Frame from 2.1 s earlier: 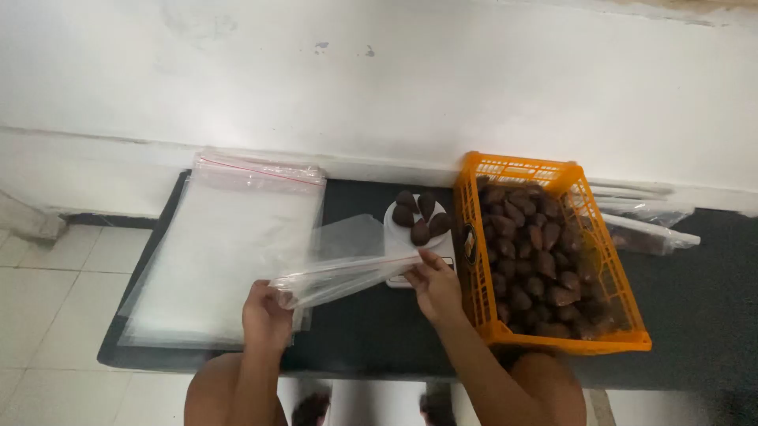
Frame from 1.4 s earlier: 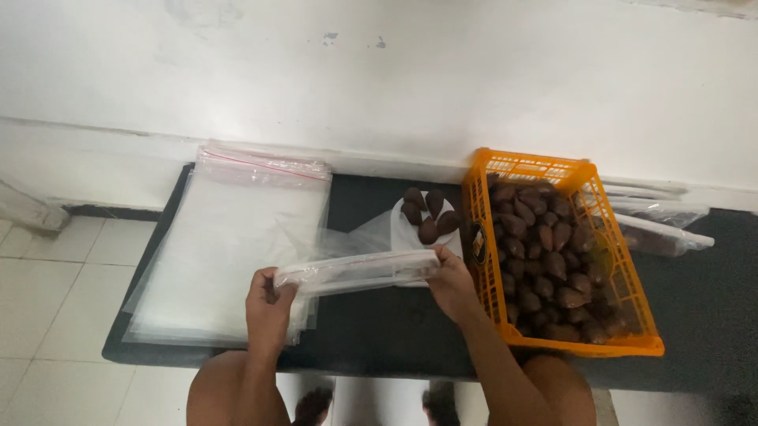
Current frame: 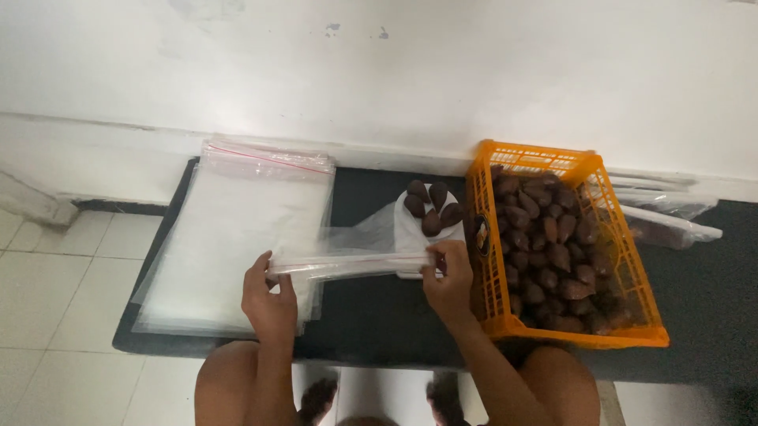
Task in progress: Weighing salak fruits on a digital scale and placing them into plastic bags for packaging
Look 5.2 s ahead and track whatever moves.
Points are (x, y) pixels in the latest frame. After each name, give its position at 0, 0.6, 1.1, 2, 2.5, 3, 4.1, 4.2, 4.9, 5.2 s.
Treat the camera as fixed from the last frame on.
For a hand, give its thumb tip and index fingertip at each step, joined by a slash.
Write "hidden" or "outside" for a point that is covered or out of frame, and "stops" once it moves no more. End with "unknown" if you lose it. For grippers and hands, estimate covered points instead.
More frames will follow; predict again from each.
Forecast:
clear plastic zip bag: (353, 258) (364, 260) (367, 270) (353, 252) (368, 267) (363, 279) (393, 249) (396, 247) (387, 243) (385, 243)
left hand: (279, 272)/(268, 254) (286, 278)/(283, 266) (286, 280)/(285, 277) (273, 271)/(266, 262) (298, 282)/(294, 282) (281, 282)/(275, 290) (330, 294)/(315, 256) (327, 290)/(318, 258) (307, 279)/(301, 266) (303, 280)/(300, 267)
right hand: (431, 259)/(430, 250) (435, 248)/(442, 239) (447, 251)/(448, 258) (427, 249)/(430, 234) (437, 254)/(437, 239) (447, 261)/(449, 263) (469, 252)/(477, 245) (472, 251)/(480, 248) (459, 257)/(469, 249) (460, 258)/(470, 252)

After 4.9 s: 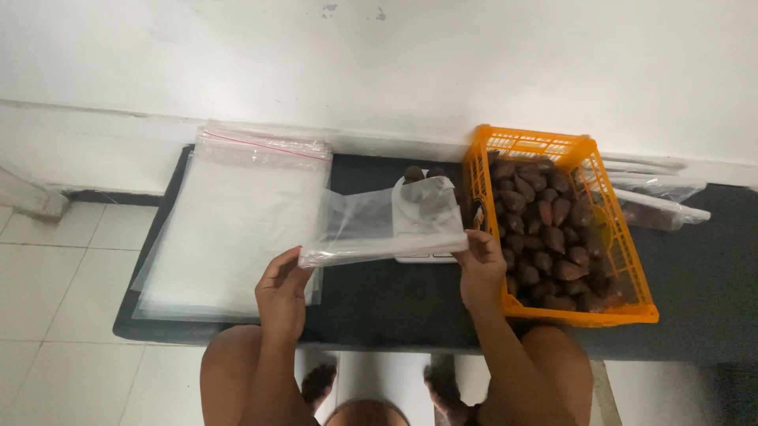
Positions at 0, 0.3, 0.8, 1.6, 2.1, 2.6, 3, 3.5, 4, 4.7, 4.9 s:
clear plastic zip bag: (385, 228) (383, 229) (385, 257) (371, 264) (383, 268) (391, 279) (393, 301) (388, 295) (391, 303) (390, 298) (383, 287)
left hand: (306, 265)/(299, 252) (302, 266)/(298, 254) (311, 264)/(308, 261) (302, 272)/(300, 260) (392, 293)/(394, 278) (382, 295)/(383, 269) (376, 311)/(386, 283) (379, 304)/(381, 278) (371, 285)/(382, 274) (351, 282)/(362, 275) (347, 272)/(356, 261)
right hand: (456, 241)/(466, 234) (458, 243)/(467, 237) (457, 243)/(461, 234) (441, 256)/(442, 233) (442, 248)/(435, 242) (408, 276)/(401, 276) (407, 323)/(401, 274) (404, 314)/(397, 271) (407, 288)/(400, 275) (425, 228)/(433, 211) (415, 217)/(426, 201)

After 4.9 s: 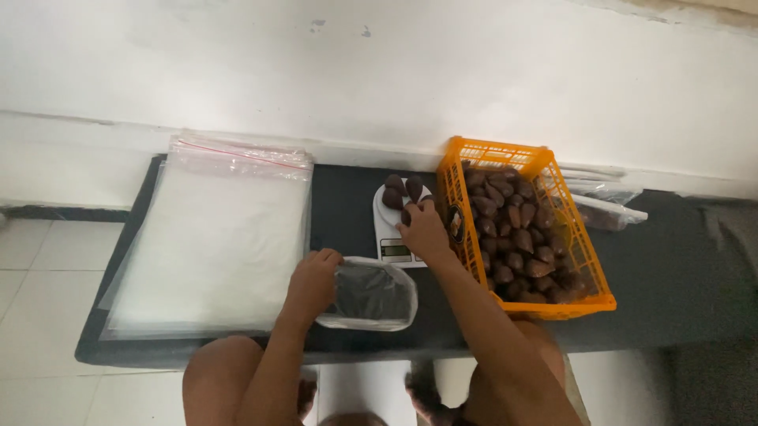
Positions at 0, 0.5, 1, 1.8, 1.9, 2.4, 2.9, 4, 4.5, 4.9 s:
brown salak fruit: (407, 215) (390, 233) (350, 280) stops
brown salak fruit: (428, 202) (428, 202) (428, 202) (428, 202) (428, 202) (424, 206) (423, 212) (378, 278) stops
left hand: (332, 280)/(340, 268) (325, 276)/(340, 259) (323, 277)/(333, 265) (332, 279)/(339, 265) (340, 280)/(344, 264) (351, 255)/(352, 241) (349, 237)/(349, 228) (345, 258)/(353, 266) (360, 279)/(364, 279) (358, 287)/(359, 279)
right hand: (397, 223)/(406, 208) (388, 241)/(390, 225) (358, 294)/(351, 278) (425, 275)/(423, 263) (435, 256)/(434, 246) (415, 223)/(434, 194) (424, 228)/(421, 203) (384, 288)/(384, 273) (383, 280)/(380, 268) (383, 285)/(376, 268)

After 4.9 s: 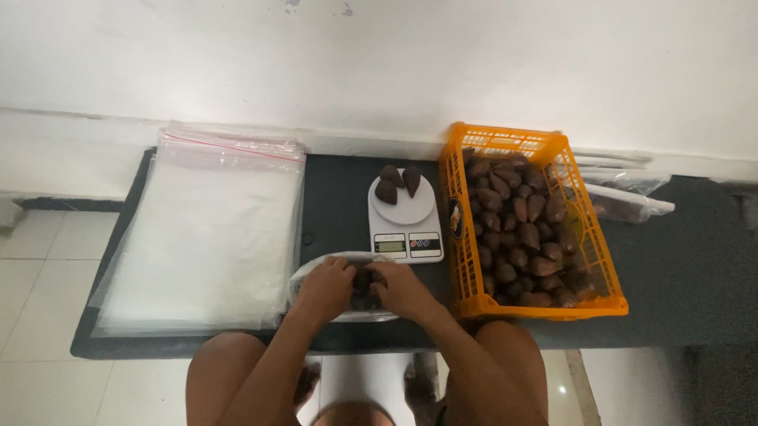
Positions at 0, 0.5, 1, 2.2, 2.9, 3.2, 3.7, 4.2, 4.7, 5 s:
brown salak fruit: (386, 192) (386, 192) (383, 189) (381, 275) (397, 267) (384, 282) (368, 285) stops
left hand: (350, 285)/(351, 276) (346, 261)/(333, 270) (314, 243)/(306, 222) (330, 264)/(342, 259) (362, 290)/(373, 282) (357, 286)/(365, 277) (344, 286)/(354, 267) (325, 273)/(342, 258) (317, 269)/(331, 261) (308, 258)/(328, 248)
right hand: (373, 284)/(367, 266) (396, 220)/(398, 210) (383, 213)/(376, 190) (385, 279)/(382, 261) (409, 270)/(403, 252) (387, 287)/(378, 274) (378, 286)/(373, 279) (373, 288)/(372, 284) (399, 243)/(398, 251) (406, 198)/(415, 180)

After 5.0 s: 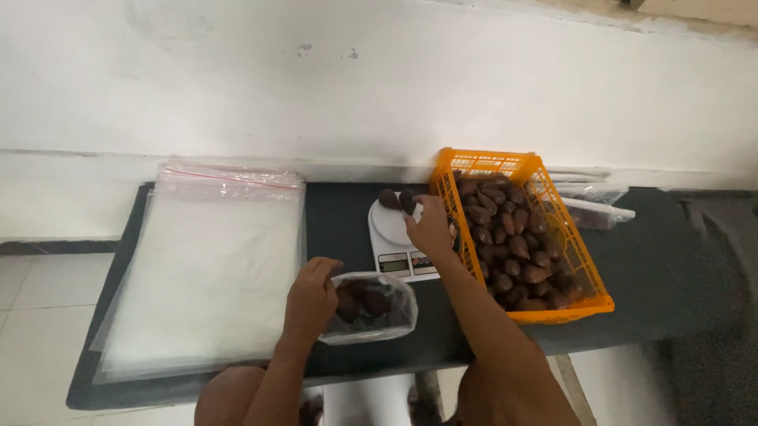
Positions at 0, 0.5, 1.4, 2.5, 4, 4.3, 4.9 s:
brown salak fruit: (407, 202) (414, 207) (402, 271) hidden hidden hidden hidden
left hand: (324, 279)/(342, 267) (320, 270)/(337, 259) (388, 298)/(383, 270) (340, 324)/(351, 308) (305, 304)/(300, 291) (313, 305)/(305, 289) (317, 282)/(312, 271)
right hand: (408, 217)/(415, 200) (416, 219)/(416, 200) (411, 277)/(408, 261) (421, 283)/(418, 276) (409, 299)/(412, 289) (409, 300)/(409, 293) (385, 218)/(391, 195)

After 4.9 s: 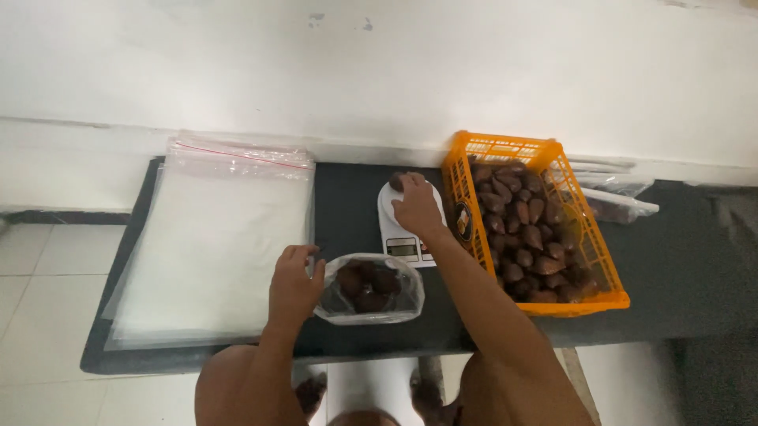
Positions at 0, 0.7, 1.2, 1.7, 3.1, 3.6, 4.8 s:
brown salak fruit: (398, 182) (402, 203) (360, 276) (340, 289) hidden hidden hidden
left hand: (321, 264)/(317, 253) (328, 264)/(318, 254) (330, 274)/(320, 269) (333, 275)/(321, 271) (326, 291)/(324, 283) (327, 294)/(323, 284) (333, 287)/(329, 282)
right hand: (393, 202)/(400, 178) (399, 210)/(400, 188) (351, 289)/(350, 259) (338, 302)/(335, 294) (412, 276)/(408, 271) (413, 292)/(414, 282) (431, 273)/(432, 266)

